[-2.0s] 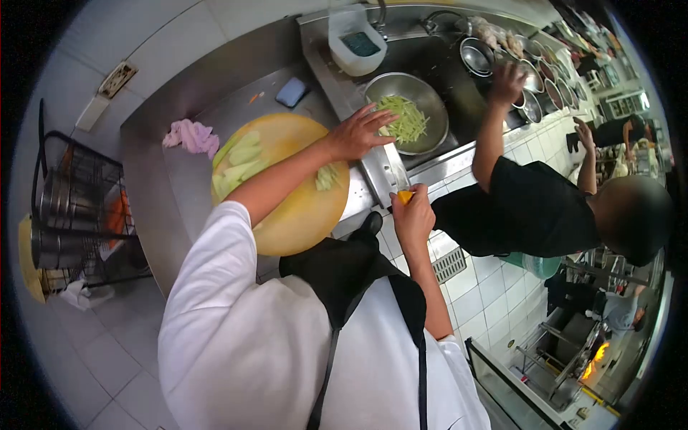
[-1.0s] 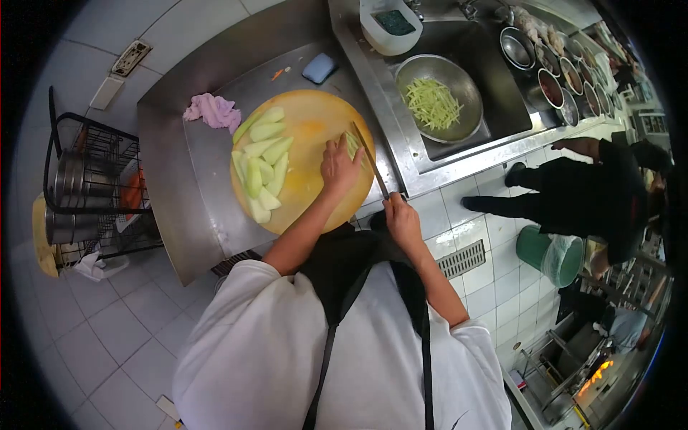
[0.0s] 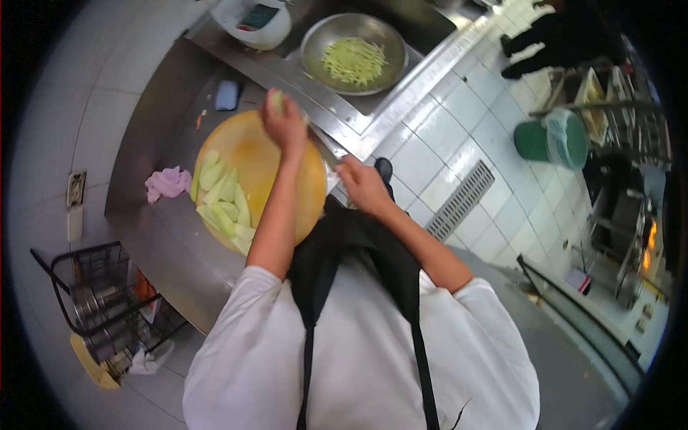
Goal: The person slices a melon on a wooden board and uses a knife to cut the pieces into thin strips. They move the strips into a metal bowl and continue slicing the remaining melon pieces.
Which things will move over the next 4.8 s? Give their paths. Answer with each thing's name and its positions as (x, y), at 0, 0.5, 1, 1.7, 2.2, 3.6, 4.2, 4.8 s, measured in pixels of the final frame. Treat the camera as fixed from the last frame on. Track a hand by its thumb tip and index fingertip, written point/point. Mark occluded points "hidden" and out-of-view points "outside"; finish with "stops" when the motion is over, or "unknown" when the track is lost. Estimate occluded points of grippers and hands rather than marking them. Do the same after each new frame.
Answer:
yellow-handled knife: (328, 154) (415, 112) (388, 64) (376, 113) (325, 148) (323, 173) (314, 183) (301, 182)
pale green melon piece: hidden hidden hidden hidden (217, 213) (278, 164) (287, 159) (284, 162)
left hand: (287, 97)/(274, 90) (302, 61)/(298, 59) (235, 223)/(217, 220) (229, 216)/(204, 216) (221, 211)/(220, 209) (272, 168)/(277, 155) (283, 154)/(276, 148) (273, 155)/(271, 152)
right hand: (339, 169)/(345, 168) (422, 127)/(417, 131) (384, 93)/(388, 85) (383, 133)/(384, 126) (340, 170)/(340, 155) (342, 201)/(350, 195) (330, 204)/(336, 196) (324, 207)/(331, 203)

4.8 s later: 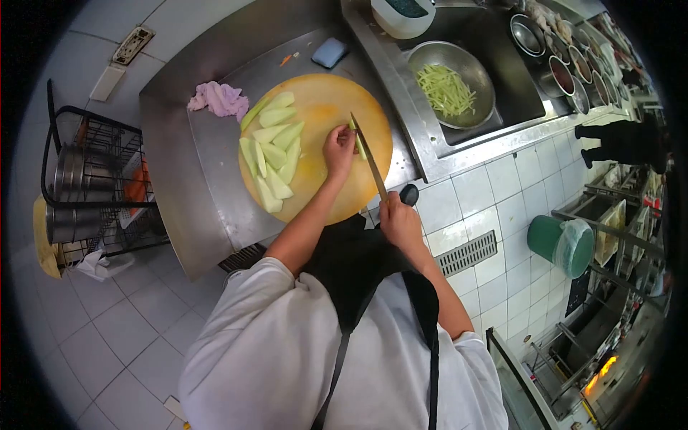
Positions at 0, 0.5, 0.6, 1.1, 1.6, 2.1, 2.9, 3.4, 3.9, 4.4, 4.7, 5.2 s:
yellow-handled knife: (374, 170) (373, 169) (372, 166) (364, 148) (366, 147) (375, 159) (394, 156) (387, 165) (378, 165) (372, 159) stops
left hand: (353, 131)/(350, 127) (354, 131)/(350, 125) (354, 131)/(350, 125) (355, 133)/(350, 126) (356, 136)/(349, 128) (355, 136)/(350, 128) (369, 140)/(357, 128) (360, 137)/(353, 131) stops
right hand: (384, 204)/(390, 203) (380, 201)/(388, 200) (379, 198)/(387, 198) (371, 181)/(379, 182) (373, 176)/(381, 176) (387, 192)/(392, 188) (398, 192)/(404, 189) (395, 199)/(401, 198) (387, 198)/(392, 195) (381, 192)/(387, 190) stops

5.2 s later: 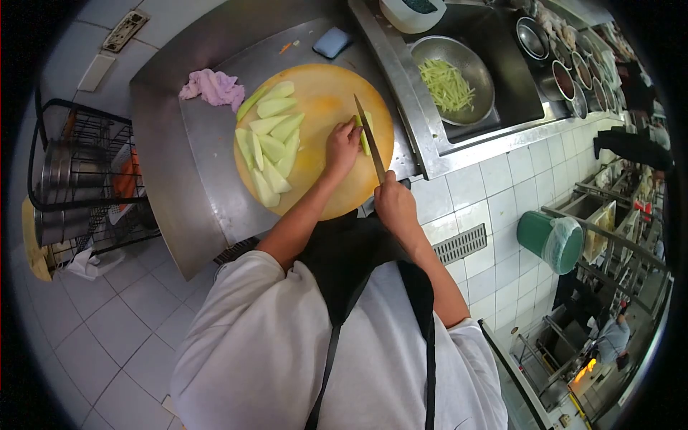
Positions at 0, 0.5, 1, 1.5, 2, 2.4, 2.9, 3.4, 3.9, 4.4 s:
yellow-handled knife: (374, 152) (372, 147) (367, 135) (373, 151) (367, 136) (372, 151) (366, 143) (393, 152) (386, 176) (398, 173)
left hand: (361, 128)/(358, 118) (358, 129)/(358, 120) (357, 131)/(355, 125) (362, 133)/(356, 122) (361, 133)/(354, 124) (361, 133)/(355, 125) (361, 134)/(354, 128) (366, 128)/(354, 123) (370, 133)/(359, 121) (371, 138)/(362, 124)
right hand: (381, 186)/(389, 185) (378, 180)/(385, 179) (374, 169)/(380, 169) (380, 184)/(386, 182) (372, 172)/(378, 171) (378, 186)/(384, 185) (372, 178)/(378, 177) (394, 186)/(400, 184) (391, 201)/(397, 200) (404, 204)/(409, 205)

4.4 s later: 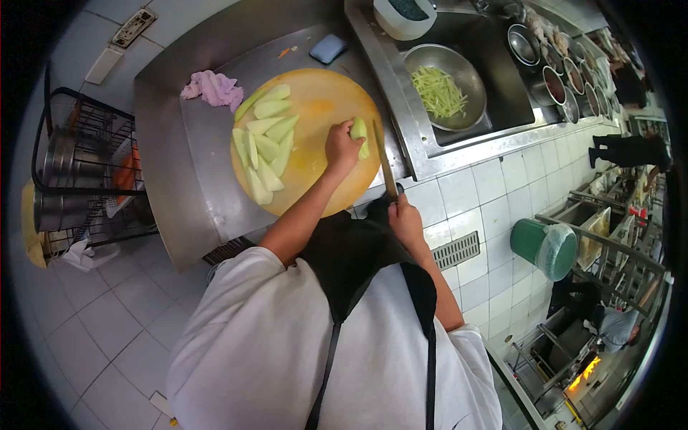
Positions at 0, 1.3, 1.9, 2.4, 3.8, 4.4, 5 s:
yellow-handled knife: (387, 174) (372, 151) (375, 162) (374, 158) stops
right hand: (393, 204)/(398, 205) (378, 180)/(384, 179) (383, 193)/(389, 191) (385, 189)/(391, 187) (384, 186)/(390, 183) (380, 187)/(387, 183) (386, 188)/(392, 187)

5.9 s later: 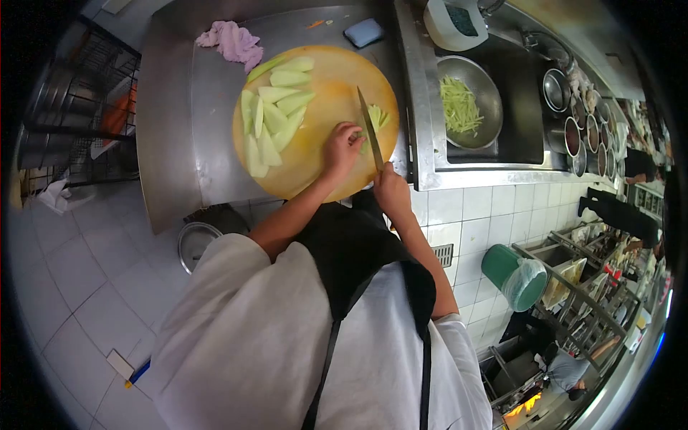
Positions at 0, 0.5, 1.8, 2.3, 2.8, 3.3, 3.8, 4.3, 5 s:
yellow-handled knife: (374, 142) (375, 157) (366, 148) (371, 160) (373, 162) (366, 153) (407, 154) (386, 150) (394, 152)
pale green melon piece: (373, 123) (370, 123) (369, 123) (369, 123) (369, 122) (369, 123) (371, 122) (374, 115) (392, 91)
left hand: (362, 139)/(360, 129) (361, 138)/(359, 132) (355, 142)/(355, 139) (357, 147)/(357, 144) (358, 146)/(357, 145) (360, 151)/(358, 145) (360, 136)/(354, 117) (384, 123)/(368, 107) (397, 99)/(388, 82)
right hand: (377, 175)/(384, 174) (381, 192)/(388, 191) (373, 180)/(380, 180) (381, 194)/(387, 193) (380, 194)/(388, 195) (376, 184)/(381, 184) (392, 178)/(401, 184) (389, 179)/(396, 180) (392, 175)/(394, 176)

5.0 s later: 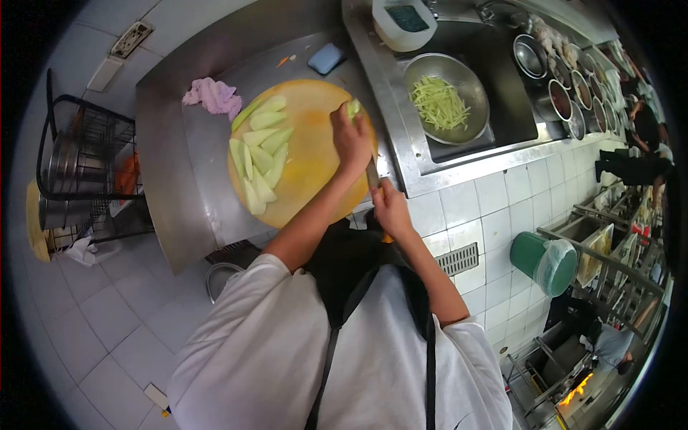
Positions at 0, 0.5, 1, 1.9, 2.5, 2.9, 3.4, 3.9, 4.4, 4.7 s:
yellow-handled knife: (371, 167) (475, 188) (395, 180) (385, 181) (369, 193) (367, 196) (360, 181) (353, 182) (349, 170) (340, 156)
left hand: (359, 116)/(346, 103) (423, 67)/(423, 66) (253, 170)/(239, 166) (343, 158)/(343, 147) (343, 148)/(339, 139) (341, 149)/(334, 144) (338, 148)/(334, 144) stops
right hand: (373, 189)/(377, 190) (470, 197)/(467, 205) (398, 207)/(400, 214) (389, 208)/(395, 209) (379, 223)/(385, 219) (376, 226)/(382, 221) (371, 214)/(377, 215) (365, 216)/(371, 216) (359, 204)/(366, 203) (350, 188)/(357, 188)

